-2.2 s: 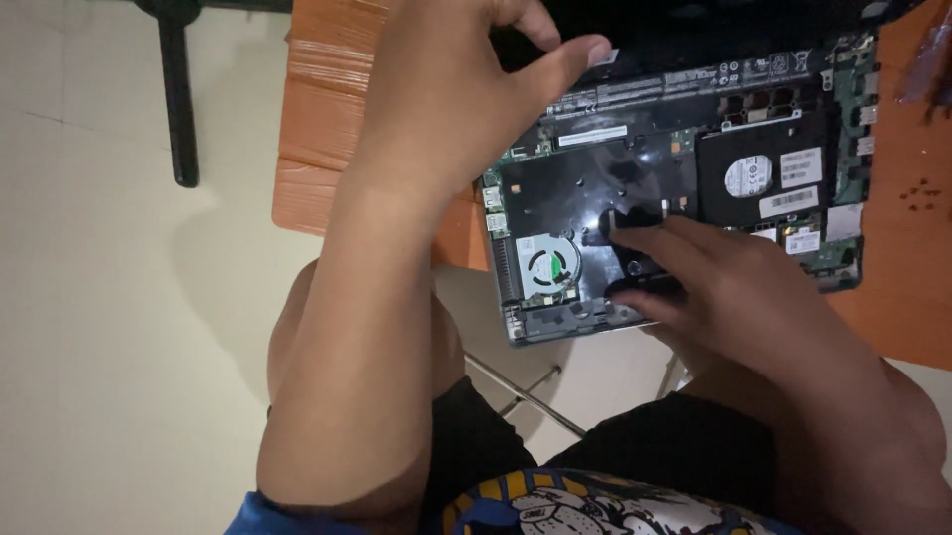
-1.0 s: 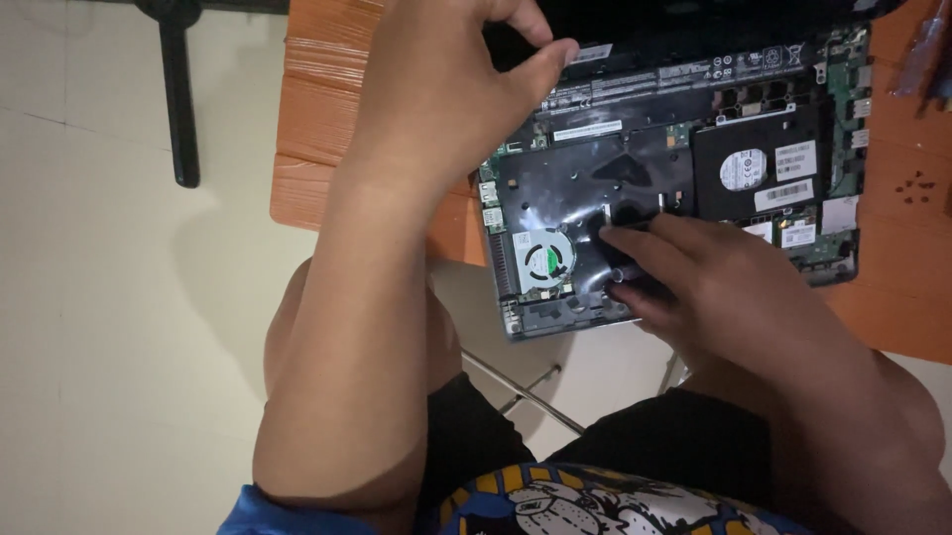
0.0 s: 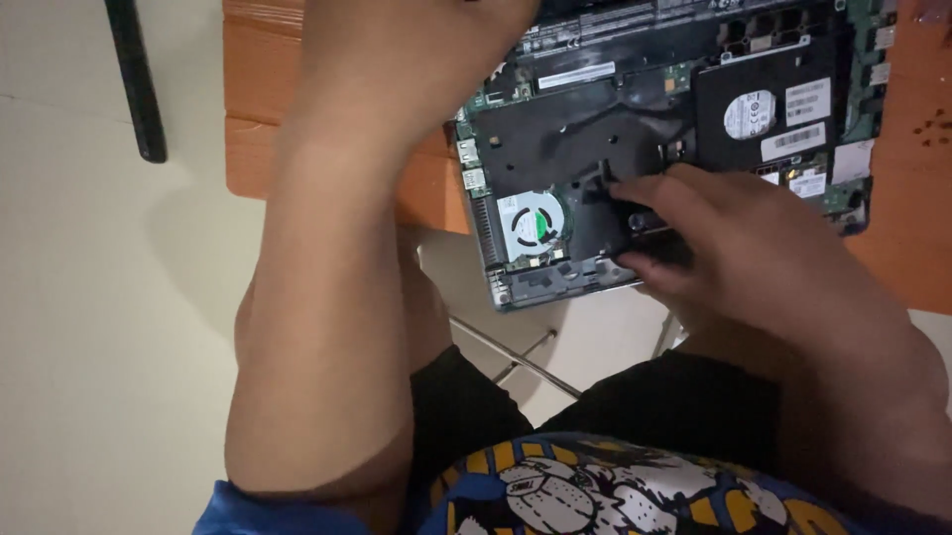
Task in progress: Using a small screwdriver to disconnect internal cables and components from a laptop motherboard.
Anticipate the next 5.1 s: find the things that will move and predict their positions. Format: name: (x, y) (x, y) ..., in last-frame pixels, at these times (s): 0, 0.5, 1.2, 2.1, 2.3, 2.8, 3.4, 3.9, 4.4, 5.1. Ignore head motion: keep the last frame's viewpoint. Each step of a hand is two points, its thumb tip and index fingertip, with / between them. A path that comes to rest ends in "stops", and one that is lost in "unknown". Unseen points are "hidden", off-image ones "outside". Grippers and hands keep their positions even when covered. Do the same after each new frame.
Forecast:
small screwdriver with clear purple handle: (638, 221) (676, 216) (736, 209) (775, 132) (775, 125) (826, 97) (841, 85) (847, 83) (810, 84) (824, 102)
black plastic insulating sheet: (586, 155) (591, 157) (604, 142) (667, 119) (659, 120) (671, 104) (672, 99) (666, 96) (667, 106) (684, 96)
left hand: outside outside outside (570, 59)/(537, 25) (575, 56)/(539, 24) (580, 50)/(536, 33) (561, 62)/(540, 38) (587, 14)/outside outside (578, 75)/(584, 59)
right hand: (643, 266)/(632, 189) (630, 267)/(622, 200) (697, 198)/(700, 192) (738, 116)/(747, 118) (735, 101)/(744, 106) (767, 79)/(768, 95) (776, 77)/(766, 88) (781, 73)/(770, 85) (756, 89)/(747, 96) (837, 39)/(790, 70)

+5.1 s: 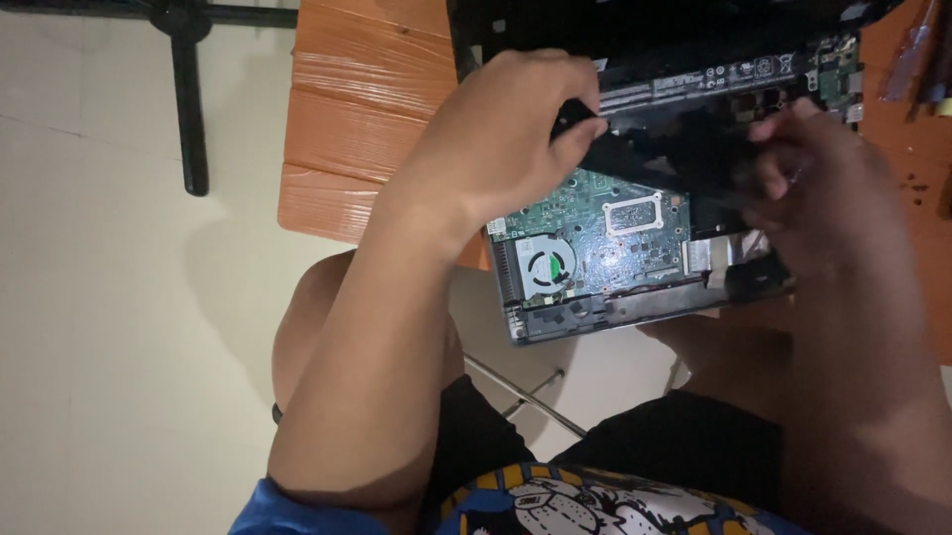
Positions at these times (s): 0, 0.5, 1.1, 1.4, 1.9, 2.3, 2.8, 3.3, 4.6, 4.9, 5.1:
small screwdriver with clear purple handle: (798, 158) (807, 170) (859, 175) (766, 207) (659, 231) (655, 230) (681, 219) (696, 191) (729, 216) (730, 210) (728, 208)
black plastic insulating sheet: (677, 149) (684, 123) (666, 106) (666, 109) (665, 112) (660, 109) (660, 109) (662, 104) (663, 77) stops
black laptop cover panel: (662, 27) (654, 37) (631, 40) (625, 43) (621, 47) (614, 49) (612, 49) (620, 37) (610, 29) (601, 37) (599, 37)
left hand: (585, 129)/(590, 116) (576, 114)/(582, 95) (564, 113)/(568, 103) (567, 118)/(567, 110) (566, 118)/(564, 112) (566, 118)/(562, 113) (562, 117)/(560, 114) (561, 119)/(560, 117) (559, 101)/(561, 94) stops
right hand: (807, 106)/(768, 130) (861, 99)/(804, 149) (929, 125)/(860, 171) (847, 160)/(767, 198) (653, 231)/(648, 218) (655, 247)/(647, 220) (660, 222)/(660, 213) (702, 180)/(687, 179) (738, 180)/(705, 221) (749, 168)/(710, 211) (747, 168)/(708, 209)

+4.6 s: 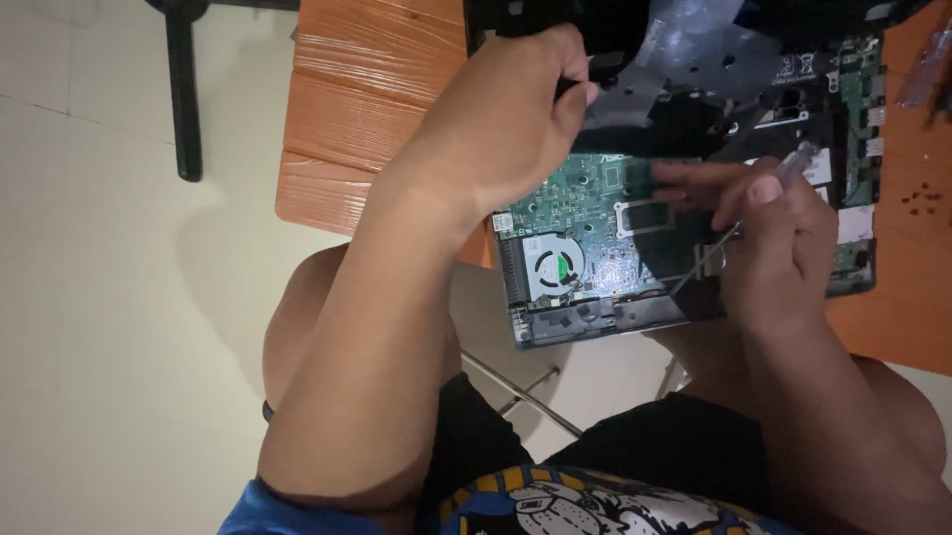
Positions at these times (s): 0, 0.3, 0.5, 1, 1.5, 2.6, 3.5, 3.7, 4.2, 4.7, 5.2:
small screwdriver with clear purple handle: (747, 218) (747, 212) (744, 210) (741, 207) (735, 201) (732, 205) (755, 179) (750, 171) (736, 169) stops
black plastic insulating sheet: (686, 71) (687, 77) (686, 74) (686, 75) (700, 94) (691, 94) (674, 85) stops
black laptop cover panel: (632, 18) (623, 26) (620, 26) (624, 22) (676, 25) (666, 26) (611, 42) stops
left hand: (575, 93)/(577, 85) (576, 94)/(576, 84) (576, 93)/(575, 85) (573, 99)/(578, 86) (582, 139)/(586, 112) (590, 98)/(584, 93) (589, 106)/(582, 113) (587, 108)/(583, 111) (586, 114)/(578, 124) stops
right hand: (759, 182)/(720, 223) (771, 169)/(725, 213) (767, 169)/(723, 210) (771, 164)/(718, 210) (764, 164)/(692, 152) (759, 163)/(689, 189) (801, 135)/(722, 170) (787, 138)/(724, 165) (761, 165)/(730, 156) (761, 160)/(731, 158) (772, 166)/(732, 166)

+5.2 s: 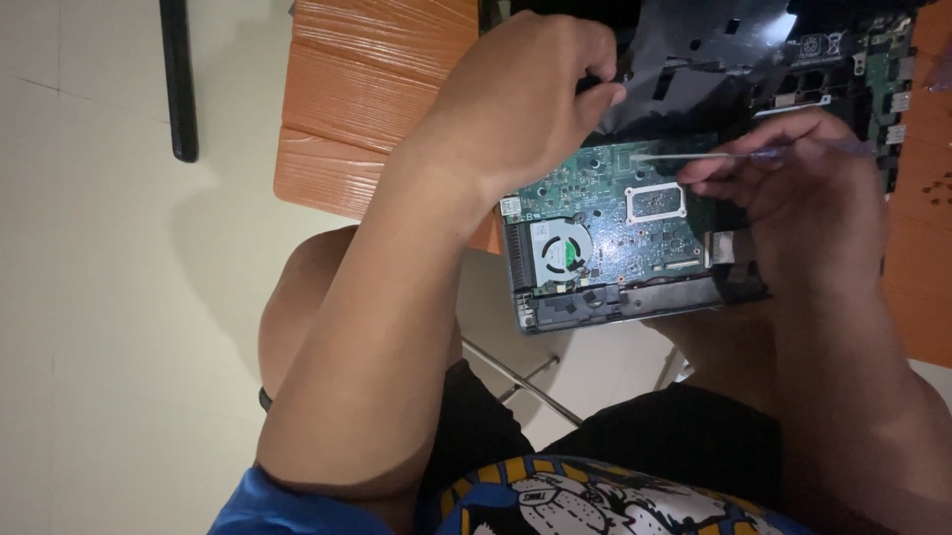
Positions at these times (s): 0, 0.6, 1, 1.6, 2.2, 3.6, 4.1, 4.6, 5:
small screwdriver with clear purple handle: (759, 153) (787, 174) (767, 174) (827, 150) (835, 150) (704, 180) stops
black plastic insulating sheet: (701, 65) (698, 52) (700, 57) (697, 57) (683, 77) (692, 84) stops
black laptop cover panel: (626, 12) outside outside outside hidden hidden hidden hidden hidden
left hand: (602, 90)/(593, 95) (597, 94)/(590, 95) (601, 96)/(602, 78) (602, 111)/(606, 75) (592, 112)/(593, 84) (603, 106)/(602, 83) (602, 108)/(599, 84) stops
right hand: (798, 149)/(755, 148) (803, 194)/(778, 169) (779, 188)/(756, 165) (842, 168)/(842, 135) (919, 154)/(851, 137) (716, 191)/(709, 167) (714, 185)/(708, 169) (714, 171)/(711, 168) (714, 172)/(711, 167)

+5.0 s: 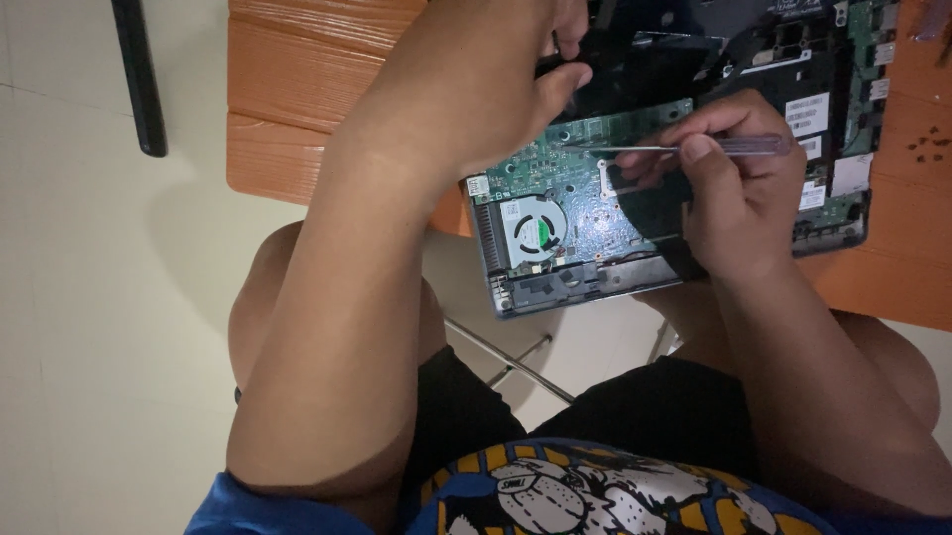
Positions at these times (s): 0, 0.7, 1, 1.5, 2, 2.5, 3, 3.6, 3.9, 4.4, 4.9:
small screwdriver with clear purple handle: (683, 149) (684, 151) (684, 150) (682, 150) (691, 139) (707, 129) (703, 134) (712, 128) (714, 126) (705, 144) (692, 154)
black plastic insulating sheet: (657, 45) (656, 46) (657, 45) (661, 38) (663, 35) (661, 27) (659, 27) (658, 28) (655, 27) (658, 13) (646, 17)
left hand: (566, 75)/(556, 55) (565, 76)/(557, 57) (565, 75)/(558, 54) (565, 81)/(561, 48) (565, 78)/(563, 42) (560, 77)/(556, 58) (557, 68)/(559, 50) (559, 65)/(556, 48) stops
right hand: (689, 137)/(685, 132) (693, 140)/(686, 134) (693, 141)/(689, 136) (692, 144)/(687, 136) (690, 136)/(687, 129) (718, 126)/(711, 108) (708, 123)/(699, 117) (724, 127)/(717, 107) (729, 127)/(724, 107) (716, 143)/(706, 127) (699, 162)/(701, 137)

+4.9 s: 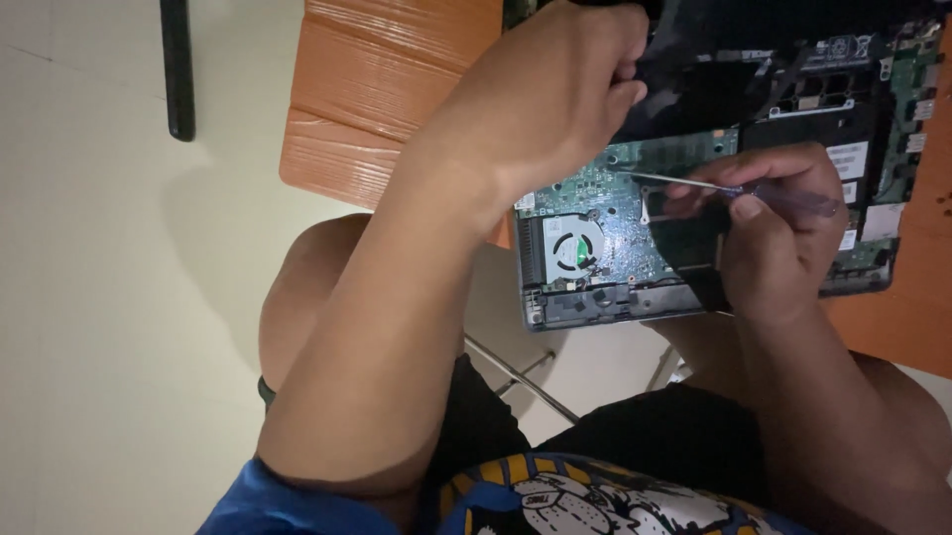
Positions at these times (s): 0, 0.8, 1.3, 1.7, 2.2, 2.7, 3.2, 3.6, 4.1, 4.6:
small screwdriver with clear purple handle: (733, 190) (686, 216) (669, 213) (657, 210) (661, 201) (664, 201) (664, 201) (667, 199) (667, 200) (729, 165)
right hand: (738, 198)/(744, 175) (688, 227)/(696, 206) (673, 233)/(676, 205) (663, 230)/(667, 202) (668, 217)/(673, 193) (665, 217)/(670, 195) (664, 217)/(670, 195) (667, 214)/(673, 192) (669, 216)/(674, 194) (762, 172)/(769, 154)

